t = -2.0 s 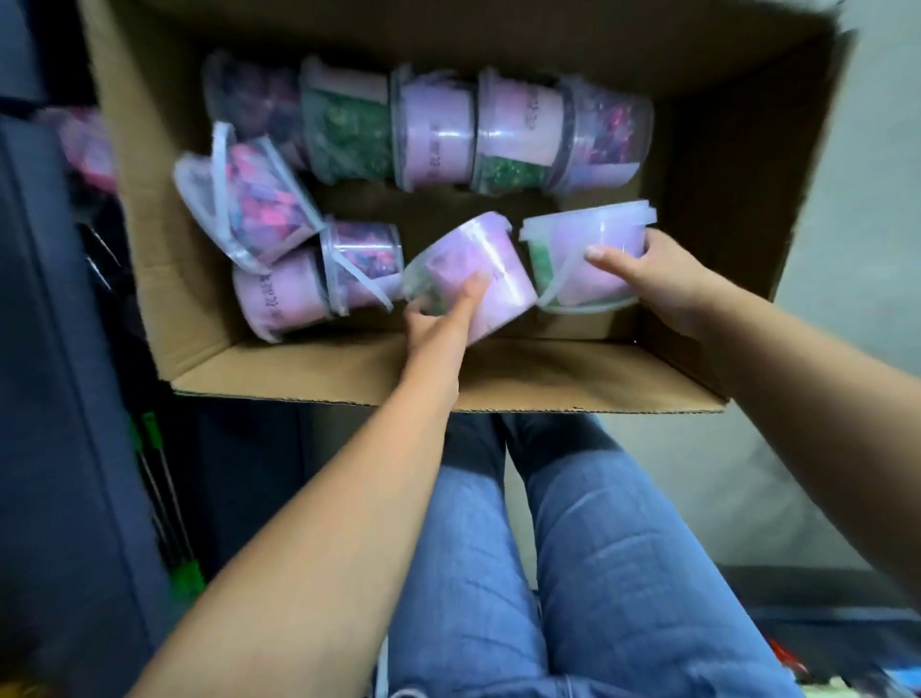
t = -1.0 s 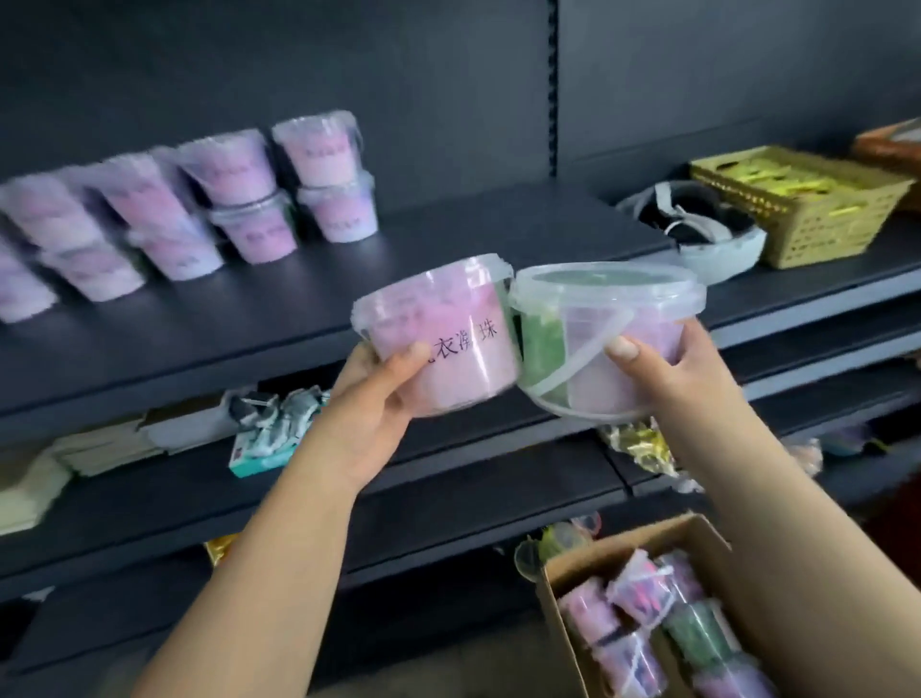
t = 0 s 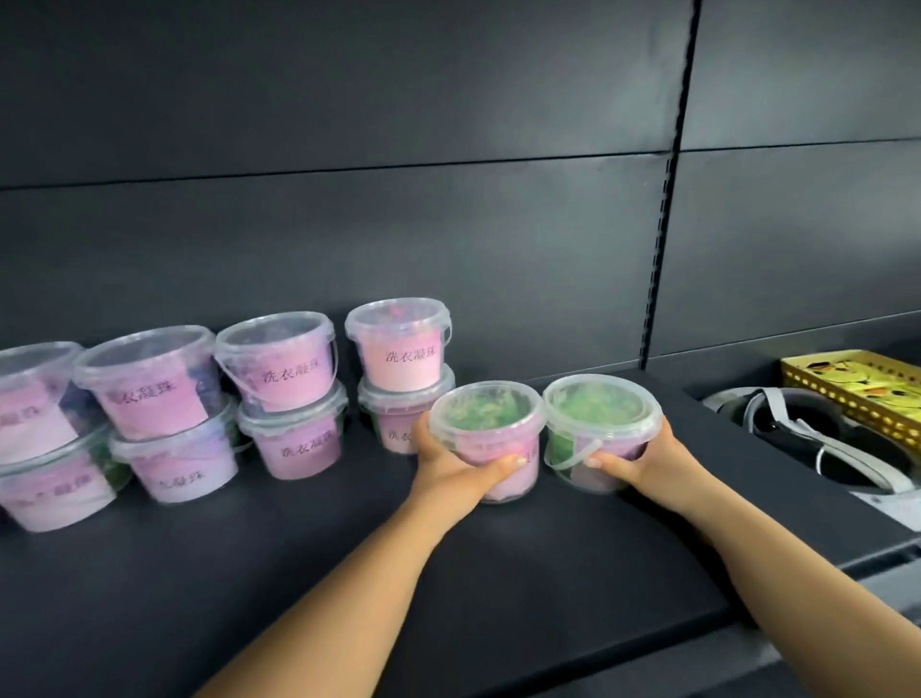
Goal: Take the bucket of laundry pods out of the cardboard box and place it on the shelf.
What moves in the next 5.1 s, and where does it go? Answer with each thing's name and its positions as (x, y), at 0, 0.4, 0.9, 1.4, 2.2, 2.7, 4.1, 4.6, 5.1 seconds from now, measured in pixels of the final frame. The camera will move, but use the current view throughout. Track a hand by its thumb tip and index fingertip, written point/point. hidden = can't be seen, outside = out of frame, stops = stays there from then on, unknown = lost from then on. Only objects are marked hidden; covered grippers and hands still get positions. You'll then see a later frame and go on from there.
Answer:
clear bucket of green laundry pods: (489, 439) (508, 388) (500, 384) (511, 393) stops
clear bucket of green laundry pods: (600, 430) (597, 379) (584, 372) (583, 380) stops
left hand: (519, 458)/(434, 403) (539, 401)/(467, 376) (532, 402)/(489, 373) (593, 459)/(603, 452) outside outside outside outside outside
right hand: (573, 467)/(608, 401) (572, 409)/(605, 364) (556, 398)/(586, 358) (705, 484)/(703, 491) unknown

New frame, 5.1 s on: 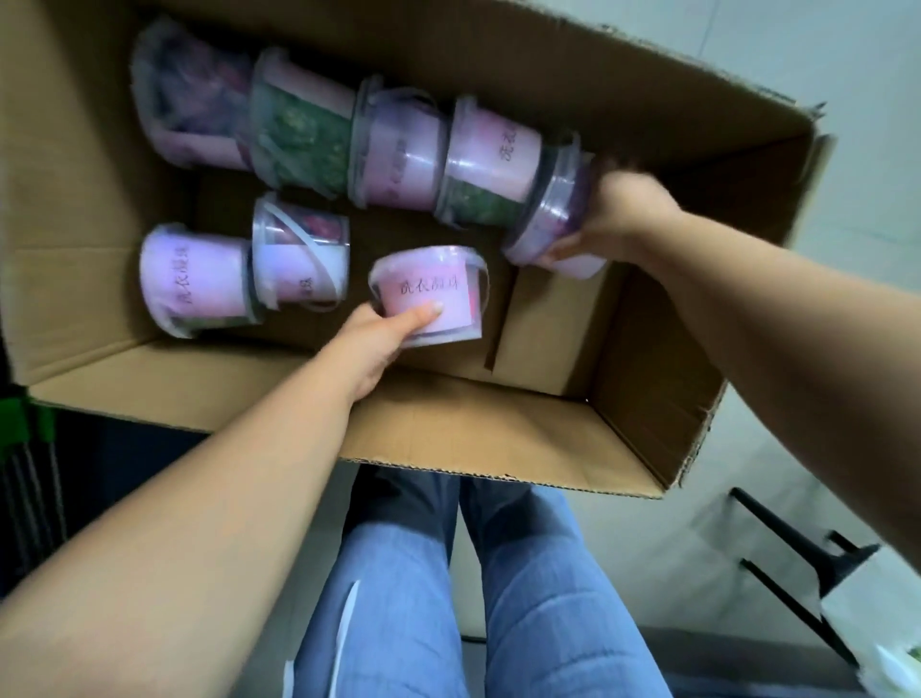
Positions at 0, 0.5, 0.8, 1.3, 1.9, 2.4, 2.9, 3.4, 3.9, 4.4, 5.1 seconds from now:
clear bucket of pink and blue laundry pods: (429, 295) (371, 385) hidden hidden hidden hidden hidden hidden hidden hidden hidden
clear bucket of pink and blue laundry pods: (558, 210) (603, 357) hidden hidden hidden hidden hidden hidden hidden hidden hidden
left hand: (438, 311)/(420, 302) (397, 388)/(362, 361) unknown
right hand: (539, 250)/(576, 172) (613, 365)/(572, 319) unknown

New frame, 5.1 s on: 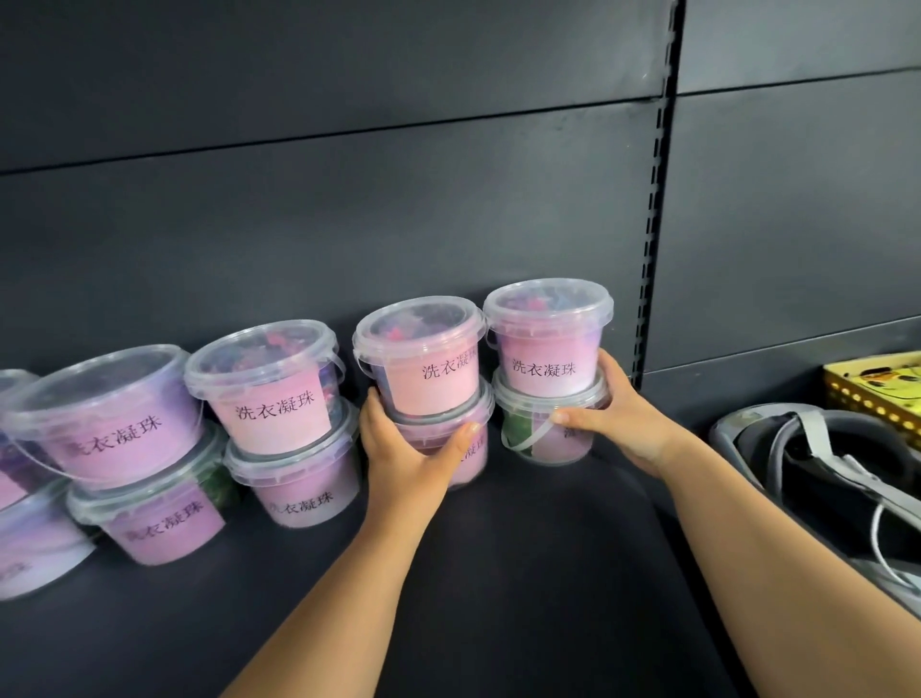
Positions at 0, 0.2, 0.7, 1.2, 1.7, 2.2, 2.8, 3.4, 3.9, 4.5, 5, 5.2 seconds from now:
clear bucket of pink and blue laundry pods: (548, 335) (548, 334) (522, 356) stops
left hand: (473, 427)/(376, 378) (469, 427)/(361, 397) outside unknown
right hand: (552, 424)/(562, 349) (542, 413)/(585, 363) outside unknown

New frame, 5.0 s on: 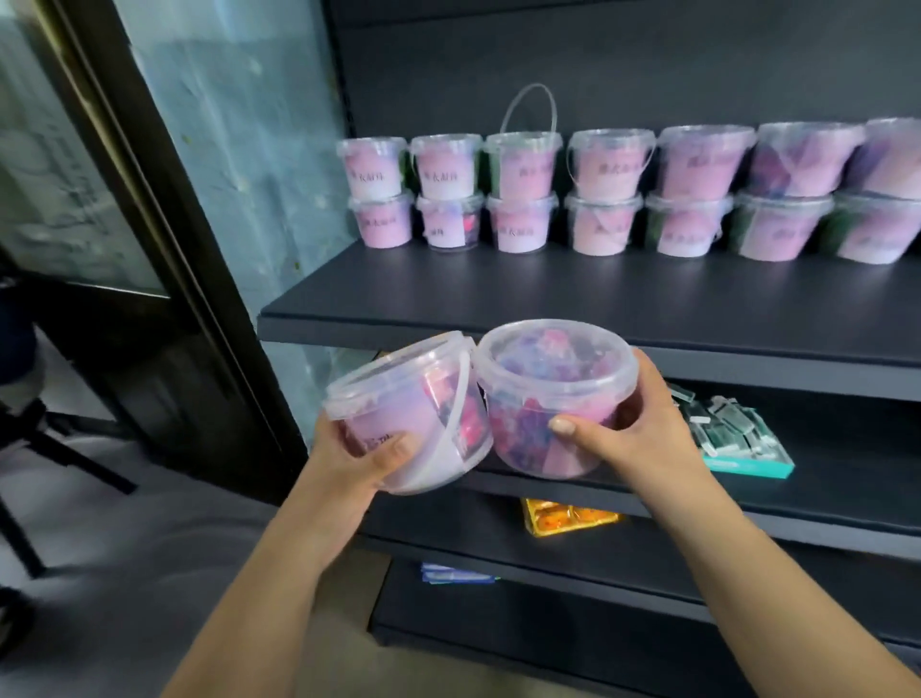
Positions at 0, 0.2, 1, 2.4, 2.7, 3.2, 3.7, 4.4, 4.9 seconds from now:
clear bucket of pink and blue laundry pods: (412, 414) (404, 313) (369, 240) stops
clear bucket of pink and blue laundry pods: (554, 397) (525, 311) (453, 249) (441, 242) stops
left hand: (429, 458)/(398, 374) (414, 332)/(377, 287) (375, 246)/(345, 221) (459, 288)/(455, 255) outside outside outside outside outside
right hand: (545, 438)/(580, 348) (513, 329)/(545, 271) (434, 261)/(484, 218) (514, 362)/(539, 336) outside outside outside outside outside

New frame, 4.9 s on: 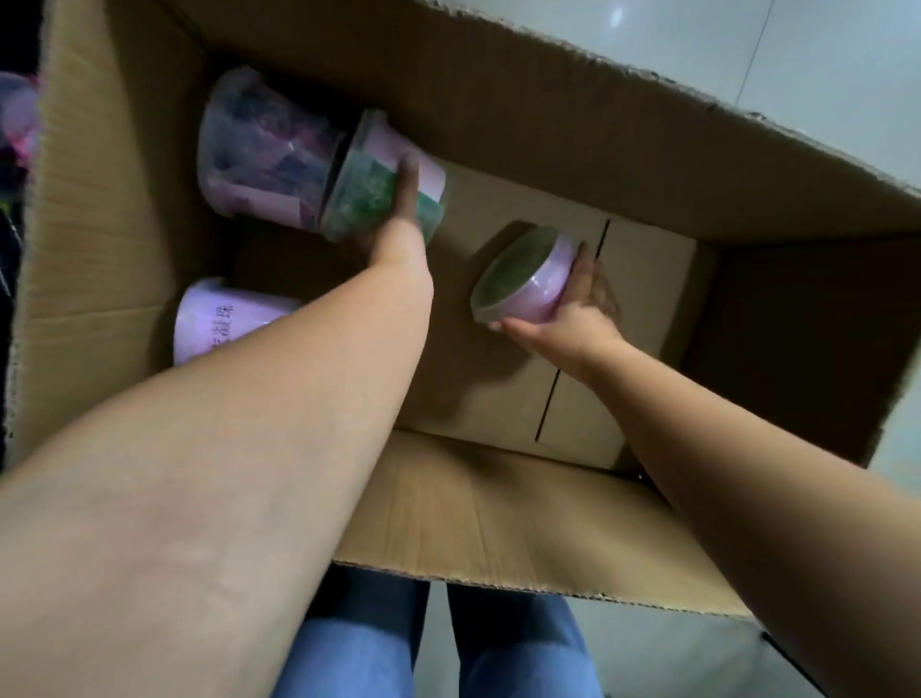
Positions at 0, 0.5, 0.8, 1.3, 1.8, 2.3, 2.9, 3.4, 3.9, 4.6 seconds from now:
clear bucket of green laundry pods: (386, 184) (396, 324) (409, 321) (311, 444) hidden hidden hidden hidden hidden hidden
clear bucket of green laundry pods: (527, 278) (567, 300) (545, 293) (648, 339) hidden hidden hidden hidden hidden hidden
left hand: (401, 157)/(353, 221) (417, 334)/(324, 298) (450, 323)/(334, 284) (357, 490)/(248, 291) unknown
right hand: (476, 318)/(555, 256) (533, 296)/(639, 285) (508, 281)/(586, 281) (659, 331)/(658, 300) unknown

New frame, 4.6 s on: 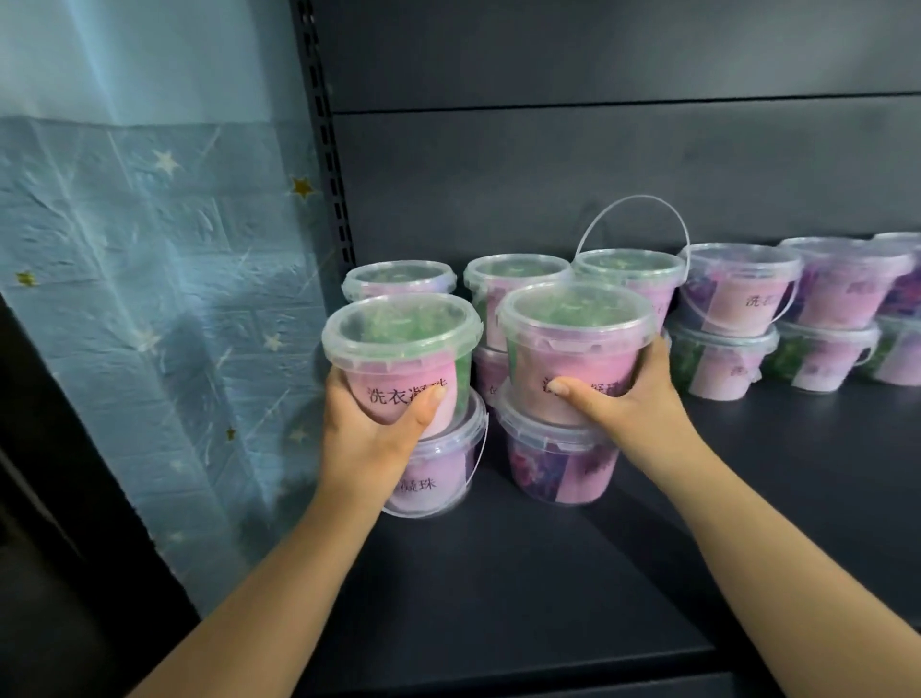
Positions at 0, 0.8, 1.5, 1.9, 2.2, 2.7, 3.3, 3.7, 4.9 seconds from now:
left hand: (453, 391)/(367, 337) (456, 405)/(365, 358) unknown
right hand: (543, 387)/(610, 312) (521, 404)/(599, 341) unknown

